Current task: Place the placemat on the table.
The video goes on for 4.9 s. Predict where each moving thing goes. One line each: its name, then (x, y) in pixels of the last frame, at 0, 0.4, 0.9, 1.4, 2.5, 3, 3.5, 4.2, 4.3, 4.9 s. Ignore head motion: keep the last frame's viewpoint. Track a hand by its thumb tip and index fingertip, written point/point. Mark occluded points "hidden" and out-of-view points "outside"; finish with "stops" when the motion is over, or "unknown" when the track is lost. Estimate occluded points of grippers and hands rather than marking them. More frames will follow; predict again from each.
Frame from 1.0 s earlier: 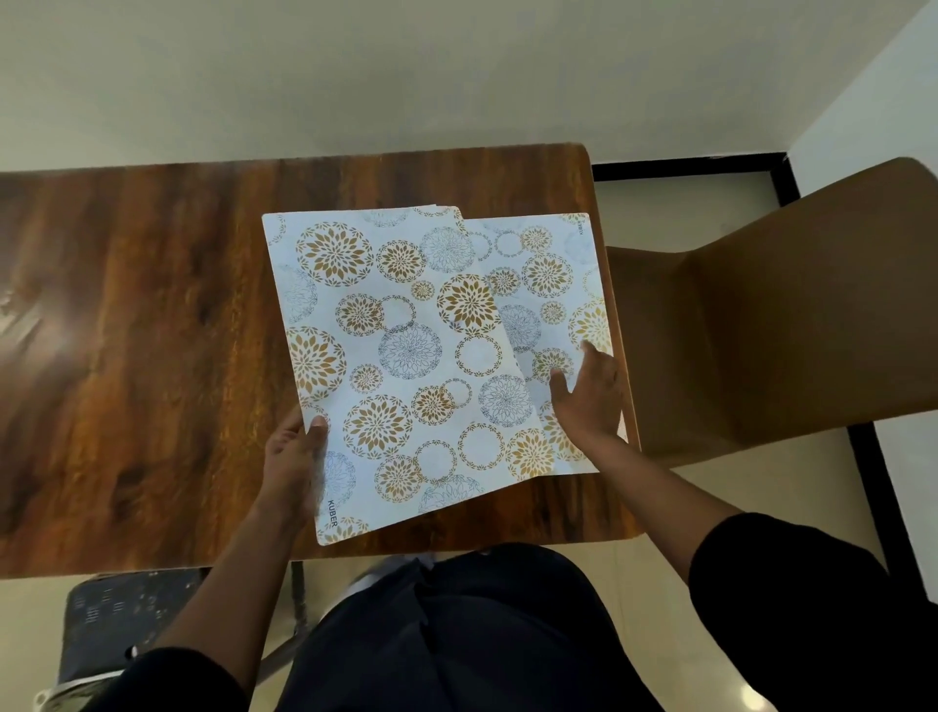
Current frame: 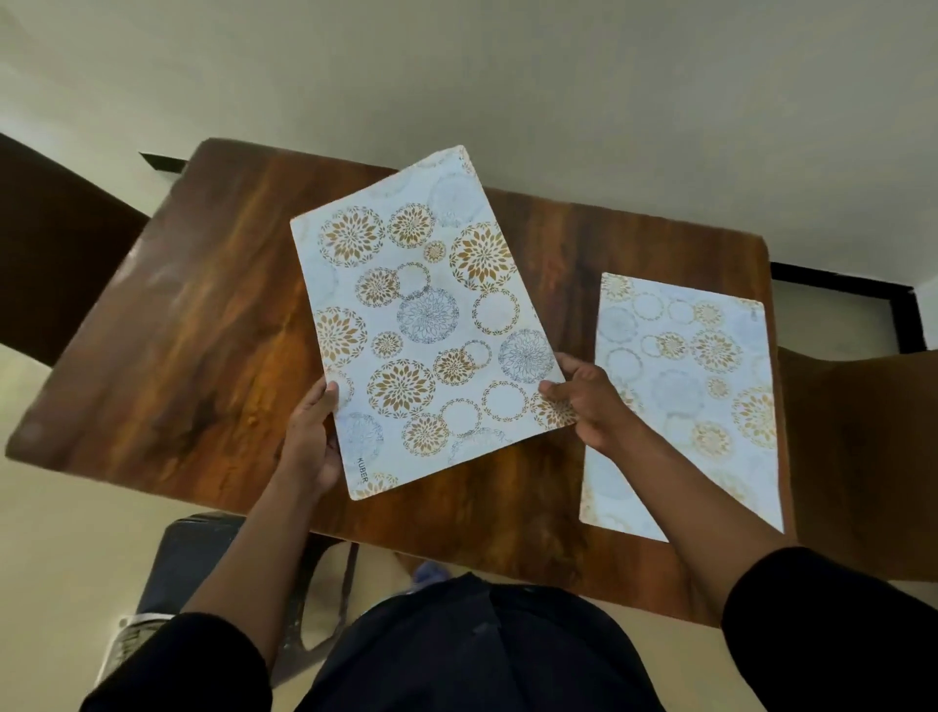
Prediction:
white placemat with gold and grey floral circles: (427, 316) (310, 320) (263, 313) (266, 304) (187, 276) (185, 287) stops
left hand: (334, 391)/(347, 379) (202, 353)/(221, 345) (179, 369)/(192, 361) (145, 355)/(184, 353) (213, 394)/(149, 371) (242, 404)/(175, 385) (248, 407)/(173, 384) stops
right hand: (539, 394)/(532, 363) (443, 363)/(431, 337) (394, 312)/(393, 314) (367, 314)/(349, 293) (256, 325)/(277, 298) (272, 319)/(279, 291) (280, 315)/(275, 264) stops

